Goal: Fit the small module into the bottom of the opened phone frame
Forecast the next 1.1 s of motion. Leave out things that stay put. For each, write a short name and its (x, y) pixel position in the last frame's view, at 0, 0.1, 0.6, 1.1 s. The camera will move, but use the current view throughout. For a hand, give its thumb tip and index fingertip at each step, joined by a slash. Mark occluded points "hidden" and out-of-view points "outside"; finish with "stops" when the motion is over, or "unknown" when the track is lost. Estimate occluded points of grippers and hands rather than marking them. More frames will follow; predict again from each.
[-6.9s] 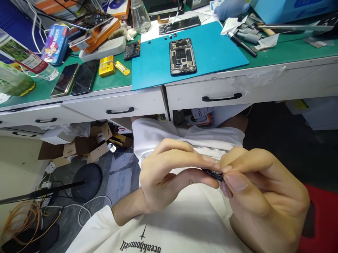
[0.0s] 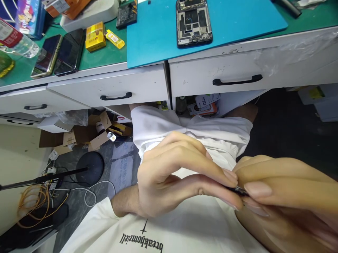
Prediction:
small black phone module: (237, 190) (235, 189) (232, 180) (235, 182)
left hand: (262, 208)/(228, 181) (262, 200)/(233, 177) (267, 194)/(235, 180) (235, 187)/(235, 173)

